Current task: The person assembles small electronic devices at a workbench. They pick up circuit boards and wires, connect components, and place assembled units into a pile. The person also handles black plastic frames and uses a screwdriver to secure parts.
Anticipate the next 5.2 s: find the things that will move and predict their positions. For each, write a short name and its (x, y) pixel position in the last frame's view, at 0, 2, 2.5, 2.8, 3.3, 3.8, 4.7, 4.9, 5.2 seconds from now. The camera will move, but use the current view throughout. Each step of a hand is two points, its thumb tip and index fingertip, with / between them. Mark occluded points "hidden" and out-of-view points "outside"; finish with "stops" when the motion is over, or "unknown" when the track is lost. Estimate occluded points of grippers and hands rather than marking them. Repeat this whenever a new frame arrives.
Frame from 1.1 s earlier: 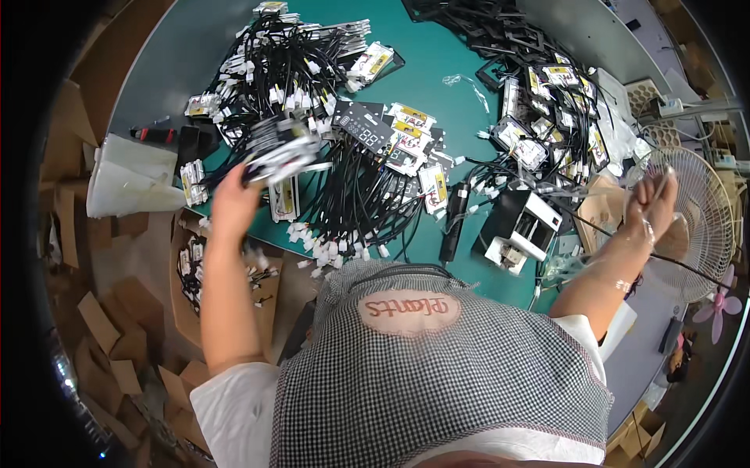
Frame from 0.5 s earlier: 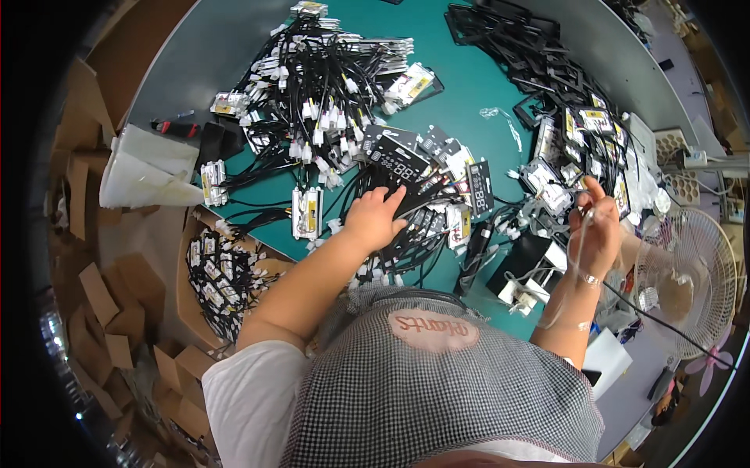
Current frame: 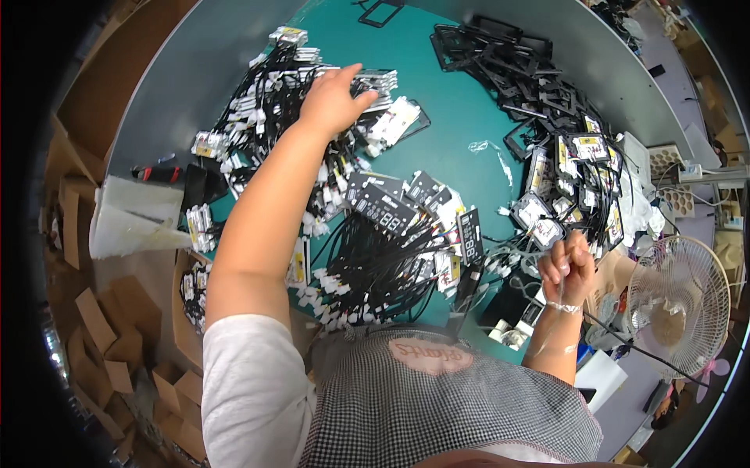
bundle of wired display panels: (373, 84) (171, 27) hidden (155, 52) (368, 115) (303, 35) (301, 206) (314, 297) (351, 427)
bunch of clear tape strips: (555, 287) (528, 312) (530, 318) (525, 312) (521, 297) (533, 290) (521, 337) (512, 342) (456, 387)
right hand: (580, 247)/(573, 257) (548, 284)/(552, 297) (556, 291)/(559, 302) (550, 286)/(553, 291) (536, 271)/(542, 284) (550, 264)/(554, 278) (540, 301)/(548, 317) (531, 315)/(536, 318) (449, 383)/(443, 337)

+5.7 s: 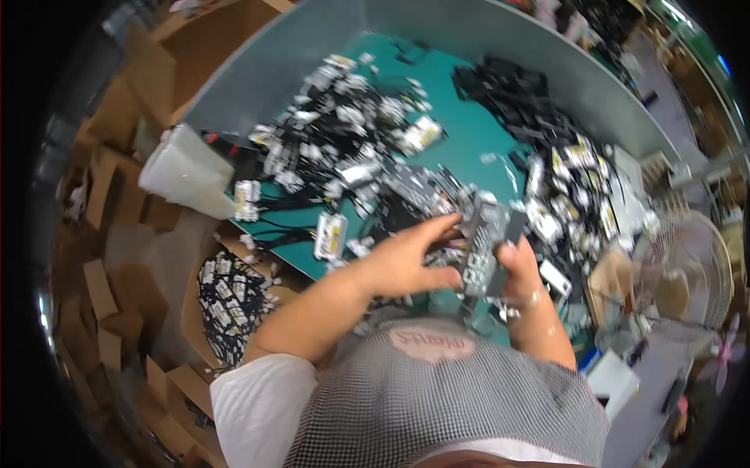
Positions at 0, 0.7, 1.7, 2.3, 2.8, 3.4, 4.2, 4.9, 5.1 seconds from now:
bundle of wired display panels: (490, 248) (446, 206) (375, 173) (428, 207) (438, 205) (458, 201) (428, 205) (292, 228) (217, 226)
bunch of clear tape strips: (493, 260) (514, 250) (559, 256) (462, 230) (454, 232) (447, 229) (475, 216) (616, 243) (678, 247)
left hand: (458, 284)/(456, 221) (424, 220)/(448, 242) (357, 217)/(384, 231) (412, 249)/(409, 275) (419, 238)/(419, 267) (409, 242)/(397, 275) (414, 240)/(411, 272) (271, 256)/(276, 248) (221, 245)/(218, 234)
right hand: (500, 249)/(466, 224) (544, 213)/(532, 209) (585, 220)/(582, 212) (434, 230)/(439, 216) (454, 227)/(458, 219) (432, 230)/(423, 231) (491, 216)/(485, 215) (673, 224)/(672, 212) (680, 238)/(677, 234)

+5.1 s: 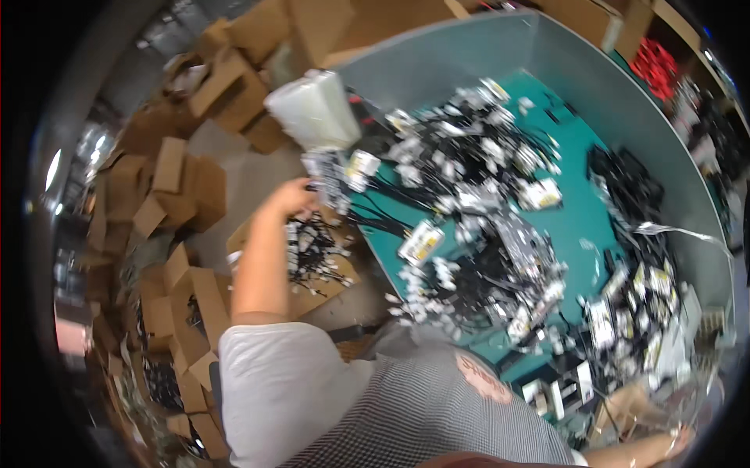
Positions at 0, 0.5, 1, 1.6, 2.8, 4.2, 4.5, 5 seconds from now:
bundle of wired display panels: (327, 179) (479, 206) (530, 242) stops
bundle of wired display panels: (540, 194) (540, 194) (540, 194) (536, 194) outside (571, 260) (556, 275) (394, 214)
bunch of clear tape strips: (691, 404) (659, 398) (616, 346) (604, 321) (590, 335) (566, 319) (603, 319) (642, 394)
left hand: (320, 197)/(322, 186) (457, 227)/(460, 222) (490, 268)/(491, 251) (532, 178)/(535, 174) outside (550, 284)/(552, 253) (524, 286)/(539, 258) (365, 200)/(370, 194)
right hand: (697, 397)/(697, 392) (703, 387)/(695, 394) (646, 333)/(644, 334) (622, 310)/(620, 315) (624, 331)/(622, 334) (564, 307)/(576, 305) (620, 317)/(624, 319) (681, 401)/(682, 407)

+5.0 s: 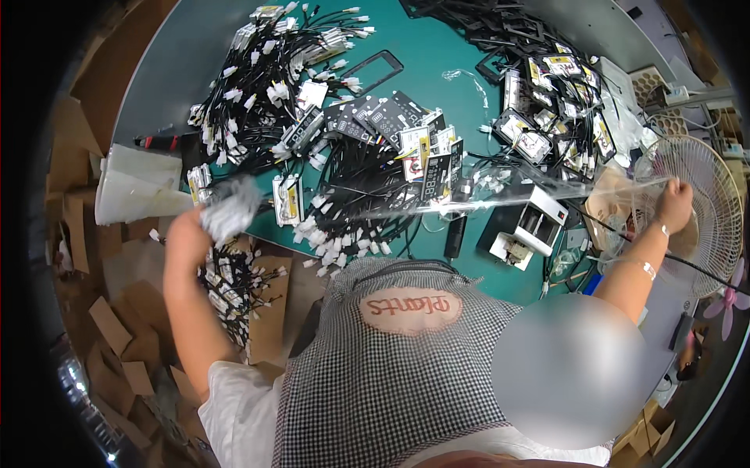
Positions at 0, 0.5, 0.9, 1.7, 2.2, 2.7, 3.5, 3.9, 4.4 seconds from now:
bundle of wired display panels: (231, 208) (147, 217) (344, 112) (393, 114) stops
bundle of wired display panels: hidden hidden hidden (288, 106) (169, 25) (103, 48) (311, 22) (378, 70) (399, 90)
bunch of clear tape strips: (621, 187) (650, 205) (561, 159) (539, 169) (522, 166) (522, 176) (493, 166) (483, 145) (487, 140)
left hand: (205, 218)/(207, 208) (161, 241)/(163, 244) (341, 151)/(337, 142) (292, 114)/(298, 110) (156, 26)/(163, 8) (111, 55)/(119, 49) (291, 69)/(336, 66) (366, 111)/(395, 132) (407, 133)/(410, 148)
right hand: (672, 179)/(676, 184) (678, 189)/(682, 190) (588, 130)/(589, 131) (563, 150)/(565, 155) (559, 152)/(563, 155) (561, 154)/(565, 158) (507, 134)/(507, 133) (447, 113)/(452, 95) (470, 116)/(475, 117)

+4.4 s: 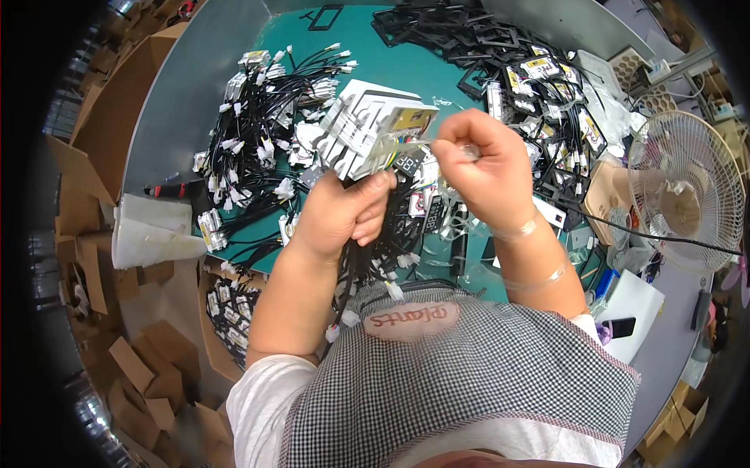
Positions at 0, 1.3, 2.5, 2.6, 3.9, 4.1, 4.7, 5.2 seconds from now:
bundle of wired display panels: (375, 129) (379, 163) (384, 124) stops
bundle of wired display panels: (295, 236) (295, 236) (295, 236) (295, 236) (221, 233) (174, 223) (381, 171) (355, 154)
bunch of clear tape strips: (457, 164) (480, 168) (538, 161) (534, 160) (481, 192) (459, 203) hidden hidden
left hand: (383, 170)/(390, 181) (339, 190)/(362, 218) (380, 186)/(356, 159) (381, 185)/(357, 158) (211, 254)/(233, 228) (202, 257)/(219, 243) (400, 226)/(395, 208) (374, 177)/(393, 176)
right hand: (438, 145)/(443, 144) (501, 103)/(501, 105) (579, 106)/(577, 109) (574, 106)/(571, 109) (509, 133)/(509, 134) (479, 149)/(480, 148) (405, 201)/(386, 186) (388, 231)/(380, 197)

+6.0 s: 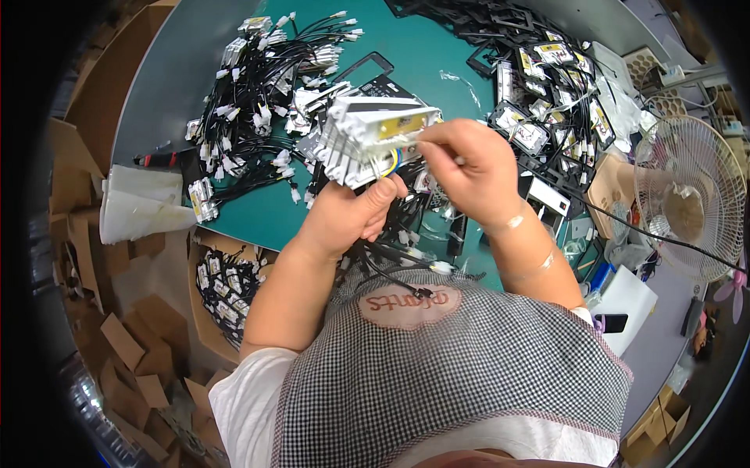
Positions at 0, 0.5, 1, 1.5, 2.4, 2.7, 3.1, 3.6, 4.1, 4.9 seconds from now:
bundle of wired display panels: (373, 140) (345, 172) (189, 211) (336, 111) (367, 116) stops
bundle of wired display panels: hidden hidden hidden hidden (225, 57) (234, 60) (212, 15) (108, 98) hidden (318, 92)
bunch of clear tape strips: (428, 170) (561, 126) (663, 183) (593, 149) (513, 124) (510, 123) (513, 131) (510, 144) (502, 156) (483, 148)
left hand: (393, 179)/(397, 190) (303, 190)/(304, 167) (178, 238)/(172, 233) (340, 165)/(322, 143) (207, 70)/(206, 76) (240, 75)/(230, 83) (206, 48)/(208, 48) (153, 90)/(155, 85) (84, 113)/(86, 105) (313, 104)/(315, 83)
right hand: (424, 149)/(425, 141) (621, 103)/(615, 104) (700, 195)/(696, 204) (663, 131)/(660, 138) (542, 96)/(540, 100) (542, 102)/(540, 106) (548, 109)/(545, 111) (546, 113)/(542, 118) (553, 121)/(549, 122) (523, 114)/(519, 116)

